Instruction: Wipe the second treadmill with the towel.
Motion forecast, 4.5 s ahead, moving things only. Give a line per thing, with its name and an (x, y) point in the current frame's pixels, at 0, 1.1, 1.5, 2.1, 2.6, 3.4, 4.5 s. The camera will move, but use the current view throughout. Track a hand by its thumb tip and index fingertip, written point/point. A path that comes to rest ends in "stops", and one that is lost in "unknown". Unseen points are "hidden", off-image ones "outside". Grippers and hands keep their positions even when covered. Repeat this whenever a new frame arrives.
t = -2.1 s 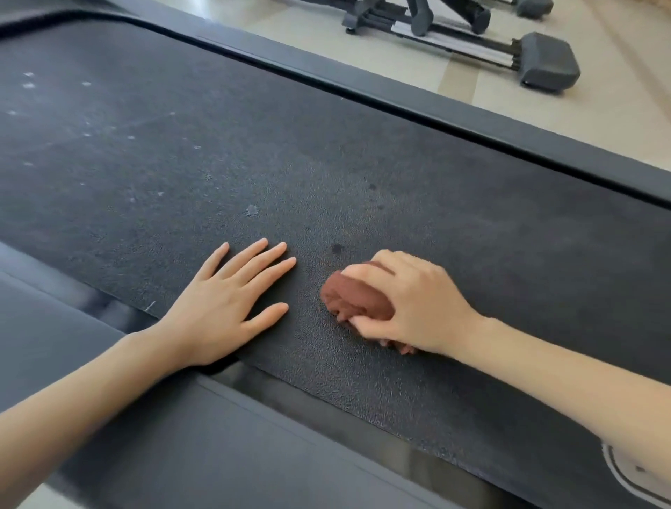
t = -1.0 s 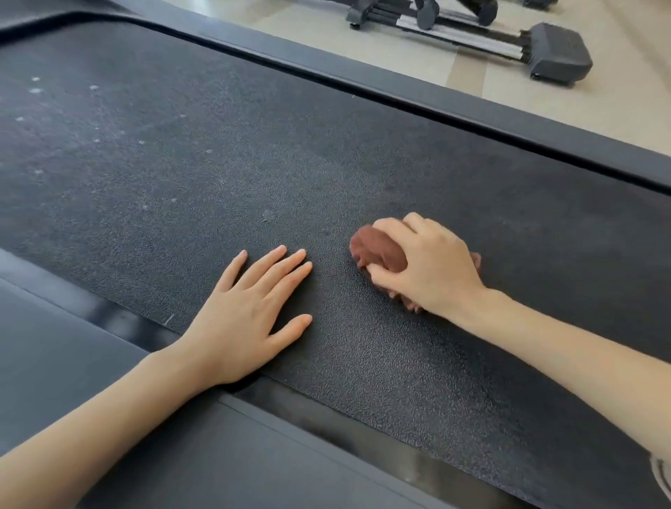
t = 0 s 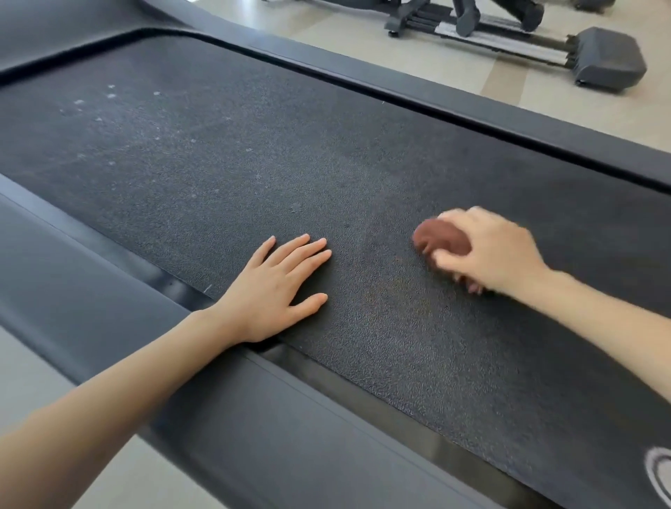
reddish-brown towel: (445, 241) (290, 275) (378, 210) (394, 187) (259, 238) (294, 189) (207, 219)
left hand: (326, 294)/(331, 247) (226, 255)/(232, 218) (228, 253)/(233, 217) (224, 256)/(229, 216) (182, 244)/(191, 213) (183, 247)/(188, 213) (114, 222)/(144, 193)
right hand: (432, 251)/(435, 221) (277, 291)/(285, 250) (365, 209)/(394, 191) (380, 185)/(407, 168) (248, 252)/(250, 217) (279, 197)/(289, 171) (192, 230)/(201, 202)

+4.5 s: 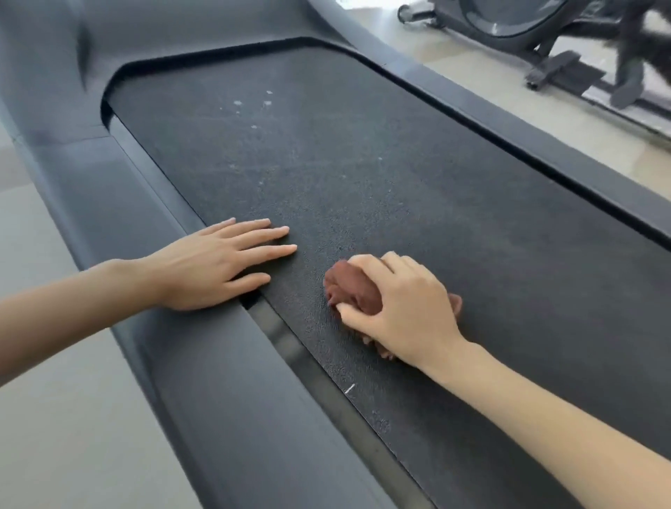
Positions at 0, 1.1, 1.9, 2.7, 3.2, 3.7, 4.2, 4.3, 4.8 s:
reddish-brown towel: (359, 292) (390, 231) (368, 169) (309, 181) (373, 144) (289, 200) (231, 223) (232, 222) (234, 131)
left hand: (268, 273)/(298, 239) (258, 241)/(286, 209) (253, 238)/(286, 212) (195, 199)/(219, 181) (191, 194)/(216, 178) (181, 173)/(205, 157) (186, 174)/(206, 150) (184, 173)/(204, 149) (165, 149)/(182, 126)
right hand: (342, 303)/(353, 266) (371, 226)/(399, 214) (353, 167)/(376, 158) (296, 187)/(308, 165) (356, 143)/(375, 129) (275, 209)/(280, 186) (210, 231)/(232, 206) (210, 231)/(233, 210) (216, 133)/(232, 117)

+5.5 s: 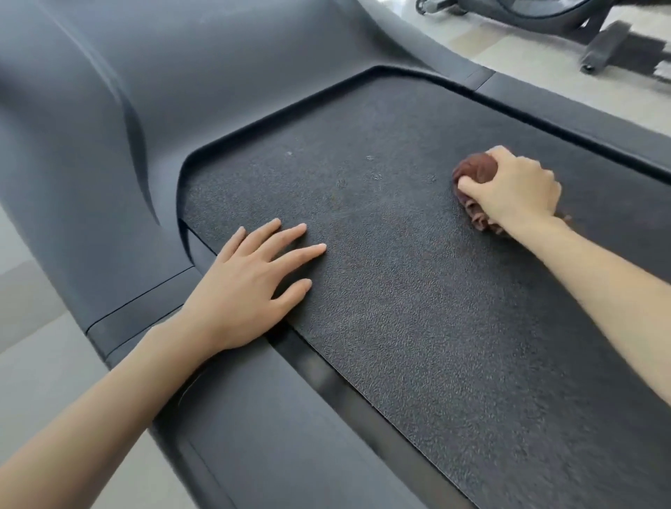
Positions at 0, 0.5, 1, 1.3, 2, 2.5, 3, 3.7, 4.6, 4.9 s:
reddish-brown towel: (478, 177) (395, 217) (323, 185) (327, 146) (274, 253) (317, 311) outside hidden hidden hidden
left hand: (312, 278)/(326, 240) (258, 271)/(280, 232) (248, 265)/(264, 227) (229, 259)/(239, 222) (214, 251)/(199, 211) (179, 345)/(180, 280) outside unknown
right hand: (459, 179)/(483, 161) (379, 230)/(383, 199) (305, 197)/(320, 168) (312, 149)/(331, 128) (261, 272)/(266, 234) (297, 350)/(277, 305) outside unknown

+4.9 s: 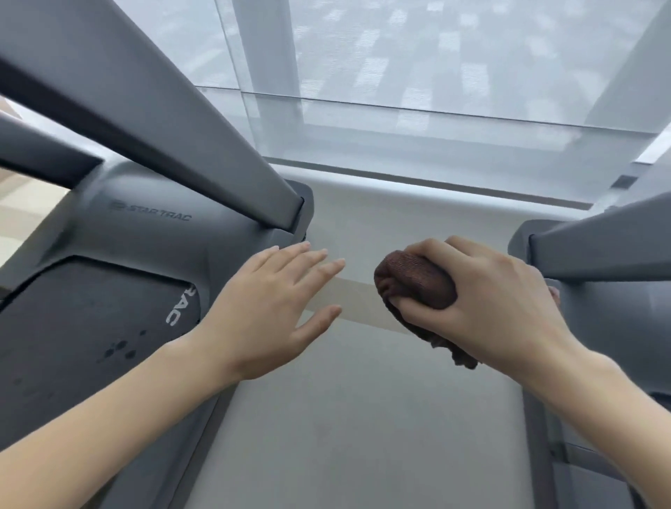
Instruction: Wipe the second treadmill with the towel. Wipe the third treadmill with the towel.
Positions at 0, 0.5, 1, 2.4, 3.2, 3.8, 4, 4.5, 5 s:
reddish-brown towel: (421, 285) (492, 94) hidden hidden hidden hidden hidden hidden hidden
left hand: (337, 301)/(341, 256) (311, 132)/(332, 114) unknown
right hand: (396, 296)/(399, 266) (431, 88)/(443, 80) unknown

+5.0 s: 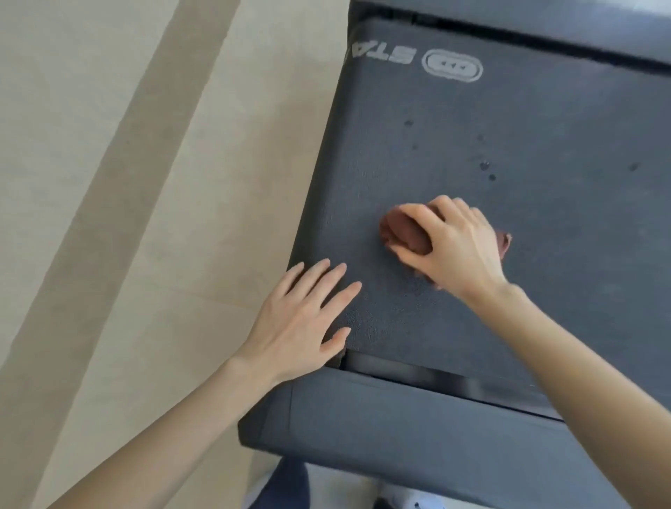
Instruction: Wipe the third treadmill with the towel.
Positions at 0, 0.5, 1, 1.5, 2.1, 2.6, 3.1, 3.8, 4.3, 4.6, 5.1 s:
reddish-brown towel: (410, 233) (399, 228) (416, 164) (358, 216) (331, 239) (374, 289) (454, 339) (508, 356) (521, 295) (595, 352) (534, 345)
left hand: (342, 327)/(349, 288) (340, 317)/(345, 282) (320, 350)/(333, 316) (296, 354)/(306, 323) (292, 377)/(301, 341) (295, 320)/(300, 285) (402, 289)/(409, 245) (407, 291)/(413, 247) (441, 290)/(444, 245) (494, 342)/(511, 293) (495, 345)/(504, 295)
right hand: (395, 243)/(406, 215) (381, 235)/(395, 206) (397, 160)/(422, 138) (337, 219)/(348, 188) (307, 246)/(315, 212) (356, 297)/(359, 264) (437, 341)/(438, 309) (490, 357)/(494, 324) (502, 295)/(522, 270) (574, 349)/(594, 322) (509, 343)/(537, 319)

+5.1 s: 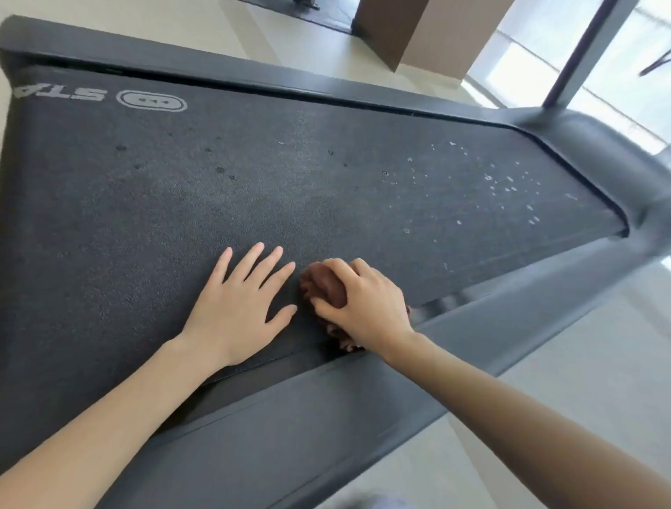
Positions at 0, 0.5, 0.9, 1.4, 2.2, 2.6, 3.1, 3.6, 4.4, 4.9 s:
reddish-brown towel: (328, 289) (422, 253) (439, 251) (368, 228) (410, 248) (419, 257) (389, 186) (418, 249) (383, 237) (347, 192)
left hand: (295, 303)/(288, 264) (315, 295)/(300, 256) (348, 282)/(334, 249) (344, 281)/(325, 249) (366, 259)/(352, 236) (373, 258)/(352, 241) (370, 261)/(352, 244) (370, 260)/(353, 245) (335, 250)/(307, 234) (339, 252)/(308, 232)
right hand: (309, 298)/(319, 267) (407, 252)/(423, 241) (426, 252)/(433, 233) (358, 237)/(359, 214) (406, 254)/(403, 234) (411, 261)/(410, 244) (377, 183)/(387, 174) (406, 252)/(406, 234) (375, 242)/(373, 225) (338, 197)/(343, 178)

